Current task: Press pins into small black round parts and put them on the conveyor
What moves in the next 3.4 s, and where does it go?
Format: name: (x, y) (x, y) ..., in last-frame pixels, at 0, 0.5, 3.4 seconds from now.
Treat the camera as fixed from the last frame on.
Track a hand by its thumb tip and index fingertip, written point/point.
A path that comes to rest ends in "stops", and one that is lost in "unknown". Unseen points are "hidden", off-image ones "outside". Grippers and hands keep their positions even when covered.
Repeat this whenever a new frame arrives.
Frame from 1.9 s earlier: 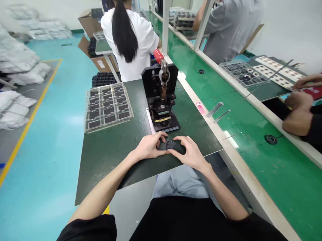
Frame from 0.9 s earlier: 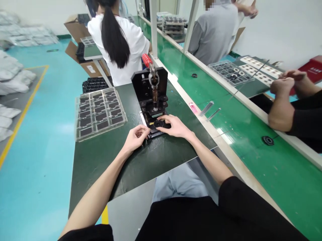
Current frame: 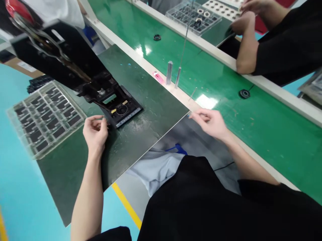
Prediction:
left hand: (106, 120)/(102, 118) (105, 120)/(100, 120) (161, 139)/(157, 127)
right hand: (193, 113)/(192, 119) (227, 109)/(230, 117) unknown

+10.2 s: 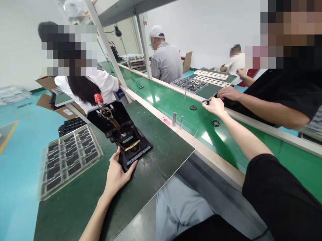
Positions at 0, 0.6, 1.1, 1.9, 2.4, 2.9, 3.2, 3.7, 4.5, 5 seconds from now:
black round part: (216, 123) (221, 124) (189, 155) (135, 178) (124, 183) (124, 185) (123, 185) (125, 183) (130, 180) (127, 181)
left hand: (135, 161)/(119, 148) (135, 161)/(121, 149) (138, 165)/(133, 159) (156, 178)/(154, 164) (162, 181)/(155, 164) (160, 184)/(154, 165) (159, 182)/(153, 165) (159, 180)/(153, 166) (160, 180)/(150, 162) (161, 180)/(149, 163)
right hand: (203, 104)/(208, 103) (216, 128)/(221, 125) (207, 147)/(199, 157) (153, 139)/(153, 140) (135, 144)/(140, 142) (136, 146)/(138, 144) (137, 143)/(140, 144) (141, 139)/(143, 142) (152, 162)/(155, 168) (152, 165)/(153, 170)

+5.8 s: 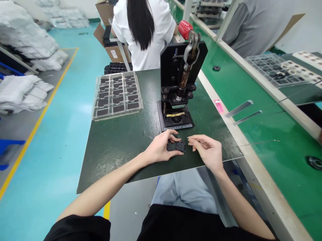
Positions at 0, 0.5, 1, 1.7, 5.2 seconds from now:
left hand: (183, 155)/(178, 135) (183, 155)/(178, 136) (184, 155)/(178, 136) (184, 154)/(179, 135) (172, 125)/(159, 109)
right hand: (191, 138)/(189, 138) (186, 141)/(181, 140) (183, 139)/(179, 141) (183, 140)/(181, 146) (164, 116)/(175, 115)

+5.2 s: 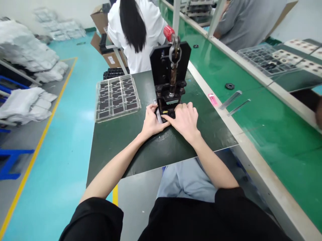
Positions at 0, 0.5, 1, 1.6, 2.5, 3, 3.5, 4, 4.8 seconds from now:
black round part: hidden hidden (228, 121) (289, 117) (299, 119) hidden hidden hidden hidden
black round part: (229, 86) (229, 86) (229, 86) (229, 86) (229, 86) (229, 86) (229, 86) (229, 86) (262, 116)
right hand: (161, 113)/(172, 112) (163, 110)/(174, 109) (218, 122)/(224, 124) (278, 116)/(286, 119) (252, 111)/(252, 114) (252, 116)/(245, 117) (251, 115)/(254, 124) (238, 117)/(240, 125) (246, 114)/(257, 115)

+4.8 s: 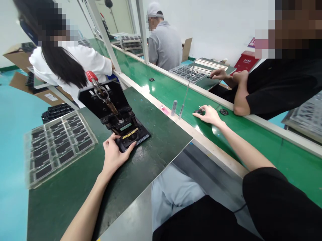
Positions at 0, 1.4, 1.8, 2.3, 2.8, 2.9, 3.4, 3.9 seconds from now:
black round part: (201, 112) (151, 155) (146, 160) (140, 162) (140, 162) (141, 161) (142, 160) (142, 159)
thin metal rod: hidden (150, 123) (123, 129) (118, 136) (127, 130) (127, 131) (136, 126) (154, 146)
left hand: (135, 144)/(120, 138) (158, 159)/(156, 147) (162, 159)/(158, 148) (164, 159)/(159, 149) (163, 160)/(157, 147) stops
right hand: (193, 113)/(199, 112) (169, 122)/(161, 122) (136, 122)/(138, 128) (135, 127)/(136, 133) (133, 132)/(137, 135) (132, 132)/(138, 136) (142, 128)/(145, 130) (161, 150)/(163, 153)

